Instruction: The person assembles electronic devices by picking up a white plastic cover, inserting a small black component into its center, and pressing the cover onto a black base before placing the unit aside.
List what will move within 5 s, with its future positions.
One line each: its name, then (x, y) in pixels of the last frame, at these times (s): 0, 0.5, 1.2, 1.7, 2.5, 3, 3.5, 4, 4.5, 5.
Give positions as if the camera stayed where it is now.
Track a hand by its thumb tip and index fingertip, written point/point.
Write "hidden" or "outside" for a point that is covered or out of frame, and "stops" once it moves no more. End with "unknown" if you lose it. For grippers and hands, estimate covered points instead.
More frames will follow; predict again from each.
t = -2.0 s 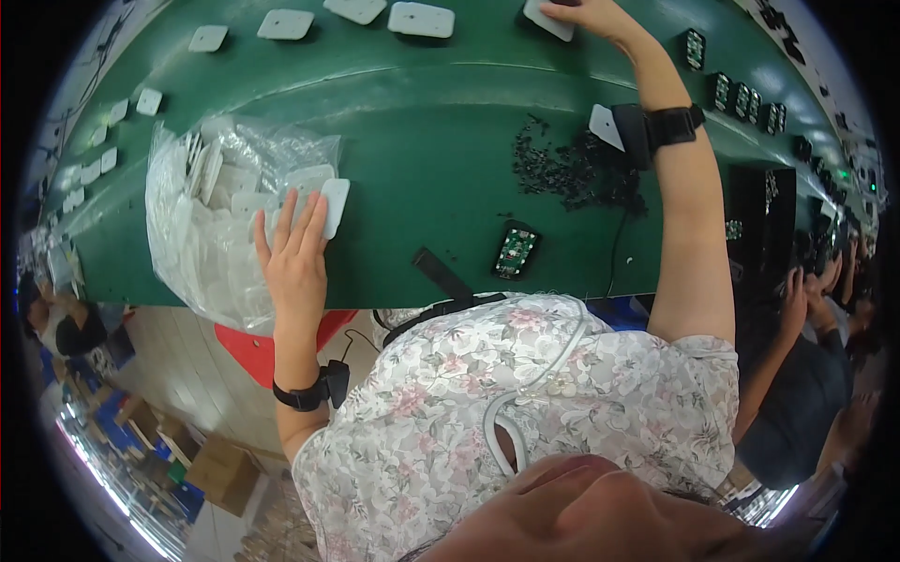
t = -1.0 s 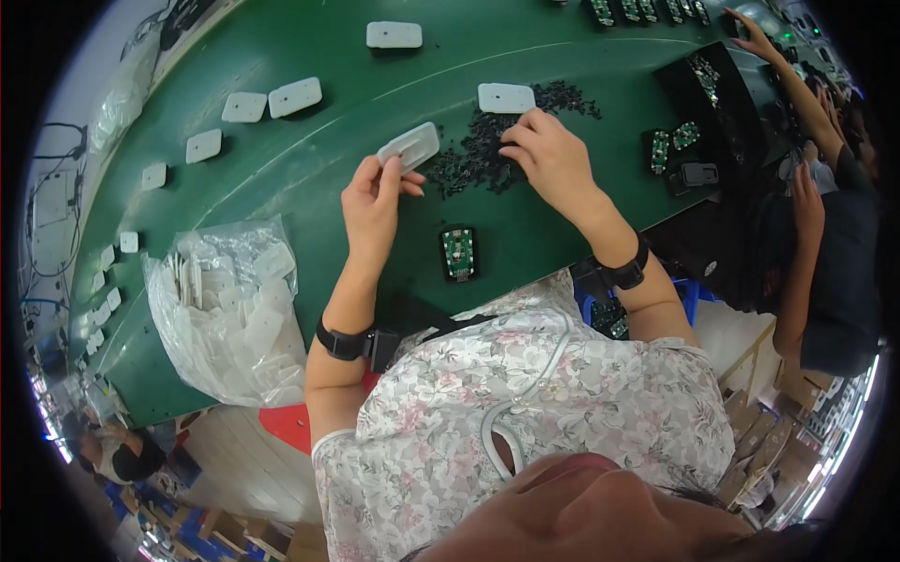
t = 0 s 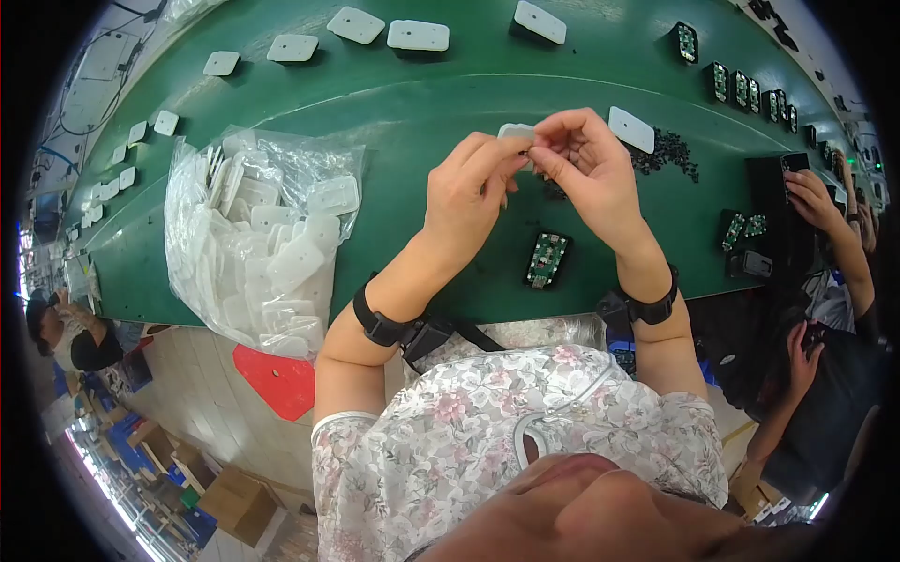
white plastic cover: (517, 140) (533, 162) (540, 144) (546, 155) (445, 146) (484, 149) (486, 141) (484, 133) (482, 125) (467, 111)
black base with circuit board: (685, 42) (685, 42) (685, 42) (685, 42) (673, 36) (561, 84) (513, 115) (490, 143) (480, 107) (457, 91)
small black component: (527, 152) (531, 152) (531, 155) (531, 158) (434, 141) (497, 149) (505, 131) hidden hidden hidden
left hand: (511, 155)/(526, 140) (520, 159)/(526, 156) (523, 160)/(525, 153) (524, 163)/(523, 160) (424, 114)/(421, 107) (460, 158)/(458, 118) (489, 147)/(483, 96) (443, 154)/(485, 118) (475, 120)/(472, 91) (470, 117)/(463, 100)
right hand: (539, 149)/(534, 136) (545, 155)/(546, 144) (547, 162)/(556, 159) (545, 166)/(560, 145) (654, 23)/(678, 22) (576, 92)/(571, 58) (546, 121)/(537, 87) (516, 146)/(498, 116) (517, 106)/(500, 78) (513, 91)/(507, 54)

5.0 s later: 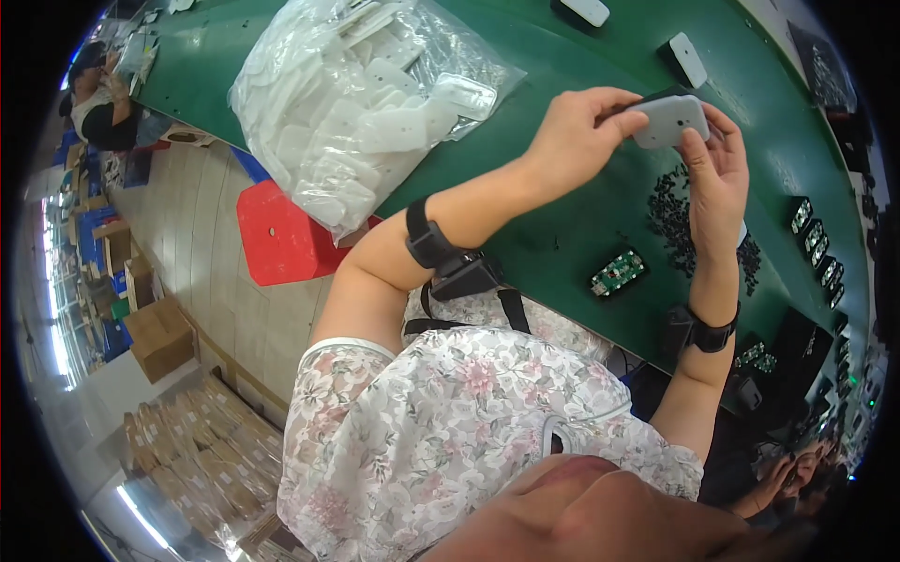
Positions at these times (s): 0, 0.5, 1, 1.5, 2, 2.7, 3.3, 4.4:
white plastic cover: (668, 122) (763, 127) (757, 137) (752, 116) stops
white plastic cover: hidden hidden (450, 102) (531, 111) (646, 148) (646, 155) (652, 151) (587, 125)
black base with circuit board: (661, 98) (751, 120) (741, 128) (738, 115) stops
black base with circuit board: (617, 273) (617, 273) (617, 273) (617, 273) (617, 273) (617, 273) (617, 273) (638, 253)
small black component: hidden hidden hidden hidden (684, 158) (653, 164) (658, 158) (595, 121)
left hand: (641, 123)/(636, 105) (445, 103)/(448, 85) (445, 93)/(432, 66) (518, 104)/(524, 82) (644, 151)/(660, 143) (636, 161)/(642, 153) (648, 160)/(646, 161) (600, 151)/(590, 91)
right hand: (687, 131)/(696, 99) (768, 118)/(768, 104) (761, 120)/(758, 113) (683, 167)/(694, 163) (693, 166)/(693, 159) (663, 177)/(674, 178) (674, 171)/(689, 166) (633, 258)/(652, 220)

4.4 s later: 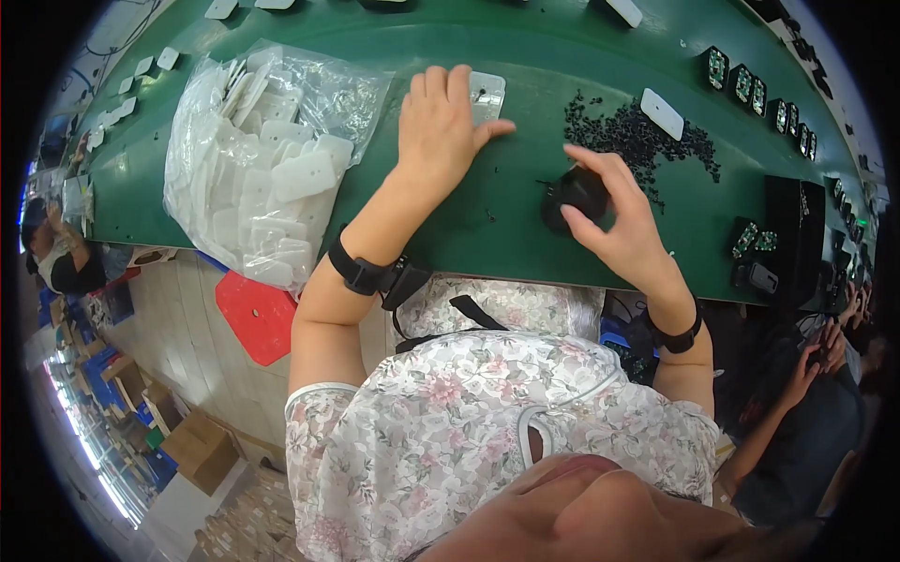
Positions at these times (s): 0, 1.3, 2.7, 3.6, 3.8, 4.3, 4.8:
white plastic cover: (481, 101) hidden outside outside stops
white plastic cover: hidden hidden hidden hidden hidden (426, 142) (454, 125)
black base with circuit board: (575, 201) (505, 119) outside outside stops
left hand: (500, 120)/(463, 69) (476, 157)/(495, 109) (484, 109)/(468, 64) (273, 137)/(282, 120) (287, 134)/(293, 122) (409, 153)/(413, 137) (452, 146)/(431, 122)
right hand: (571, 208)/(572, 162) (541, 126)/(508, 103) outside outside outside (650, 80)/(647, 66) (608, 93)/(607, 86)

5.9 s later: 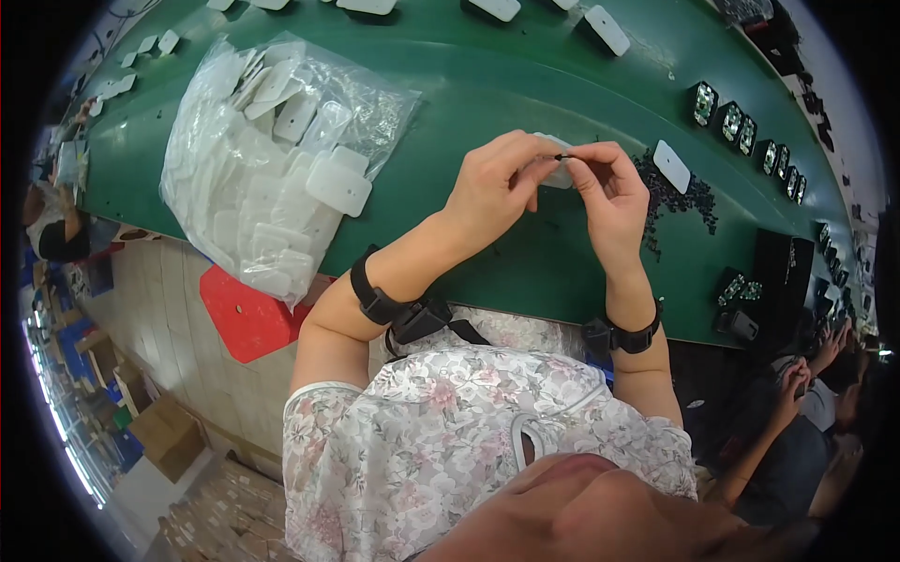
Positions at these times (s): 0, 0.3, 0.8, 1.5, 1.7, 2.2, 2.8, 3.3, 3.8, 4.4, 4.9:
white plastic cover: (553, 160) (555, 153) (556, 157) (535, 155) (472, 131) (471, 131) (511, 127) (508, 128) (514, 125) (521, 121) (559, 92)
black base with circuit board: (703, 104) (703, 104) (703, 104) (703, 104) (686, 99) (657, 92) (632, 83) (521, 117) (512, 135) (521, 100) (541, 71)
small black component: (561, 157) (561, 156) (550, 154) (536, 150) (473, 123) (479, 121) (517, 127) hidden hidden hidden hidden
left hand: (549, 163)/(562, 153) (537, 156)/(544, 140) (545, 162)/(544, 161) (511, 135)/(525, 130) (464, 102)/(469, 99) (495, 158)/(471, 102) (496, 143)/(511, 102) (464, 134)/(492, 96) (462, 150)/(502, 119) (496, 117)/(491, 98) (492, 127)/(479, 97)
right hand: (572, 159)/(574, 154) (573, 169)/(580, 167) (559, 173)/(569, 172) (574, 152)/(590, 137) (685, 74)/(705, 68) (653, 61)/(680, 60) (635, 90)/(637, 59) (542, 128)/(528, 93) (536, 146)/(518, 117) (542, 125)/(531, 85) (578, 86)/(573, 48)

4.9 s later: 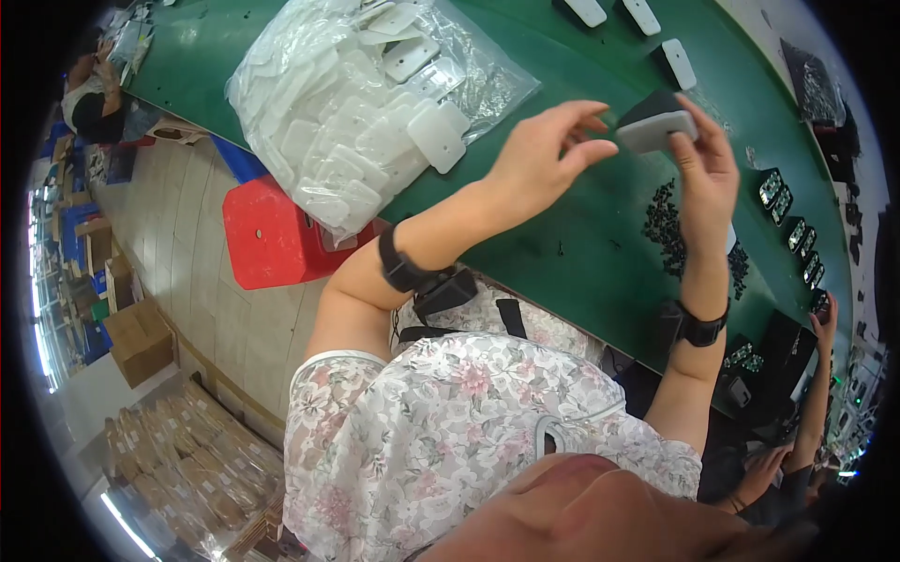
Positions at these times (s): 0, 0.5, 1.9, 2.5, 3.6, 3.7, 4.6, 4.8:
white plastic cover: (657, 132) (729, 124) (690, 80) stops
white plastic cover: hidden hidden (601, 167) (636, 183) (659, 178) (660, 179) (643, 132) (645, 141)
black base with circuit board: (650, 108) (721, 108) (678, 85) stops
left hand: (601, 140)/(596, 109) (383, 81)/(414, 58) (580, 156)/(600, 142) (634, 170)/(642, 154) (636, 179)/(640, 173) (637, 180)/(641, 174) (624, 128)/(624, 126) (627, 136)/(628, 134)
right hand: (680, 134)/(684, 100) (732, 116)/(726, 95) (675, 229)/(683, 228) (673, 176)/(674, 181) (663, 195)/(668, 197) (662, 194)/(668, 197) (635, 225)/(655, 222) (635, 223)/(649, 220)

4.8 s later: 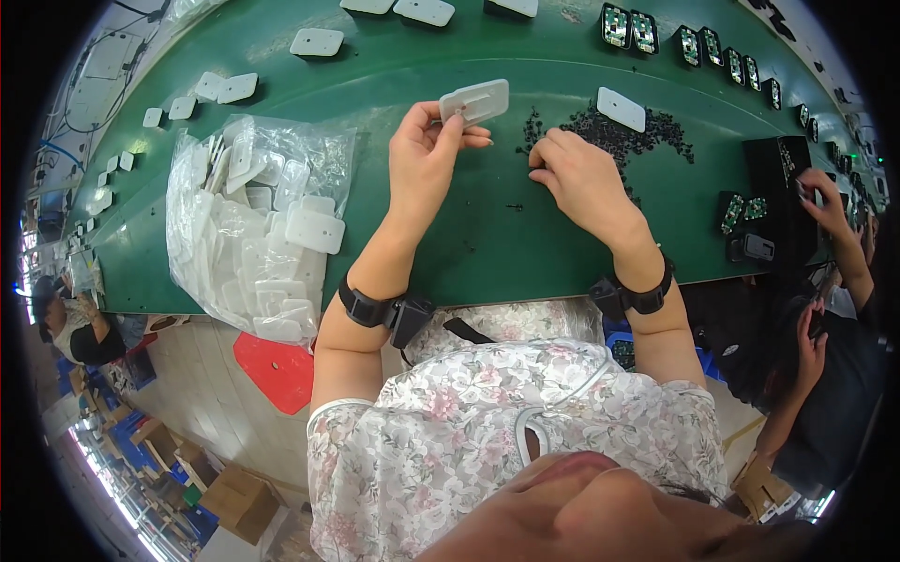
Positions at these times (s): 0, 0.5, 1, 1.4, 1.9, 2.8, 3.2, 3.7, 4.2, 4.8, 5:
white plastic cover: (474, 103) (517, 152) (513, 148) (515, 138) (513, 137) (431, 131) (433, 129) (457, 129) (459, 123) (460, 116) (465, 125)
black base with circuit board: (616, 27) (616, 27) (616, 27) (616, 27) (616, 27) (609, 33) (566, 14) (493, 83) (462, 129) (454, 98) (458, 107)
small black component: hidden (518, 147) (520, 148) (511, 146) (511, 142) (426, 122) (443, 124) (466, 127) hidden hidden hidden
left hand: (456, 113)/(460, 108) (507, 153)/(519, 139) (498, 154)/(511, 146) (507, 153)/(509, 137) (504, 148)/(507, 145) (415, 101)/(419, 100) (449, 152)/(419, 105) (432, 141)/(432, 96) (416, 162)/(446, 118) (441, 122)/(431, 100) (448, 131)/(439, 110)
right hand: (536, 174)/(545, 162) (527, 144)/(525, 135) (528, 155)/(531, 146) (532, 154)/(537, 151) (530, 153)/(541, 140) (583, 11)/outside (561, 16)/outside (513, 94)/(495, 60) (483, 135)/(456, 109) (481, 112)/(455, 81) (486, 119)/(459, 88)

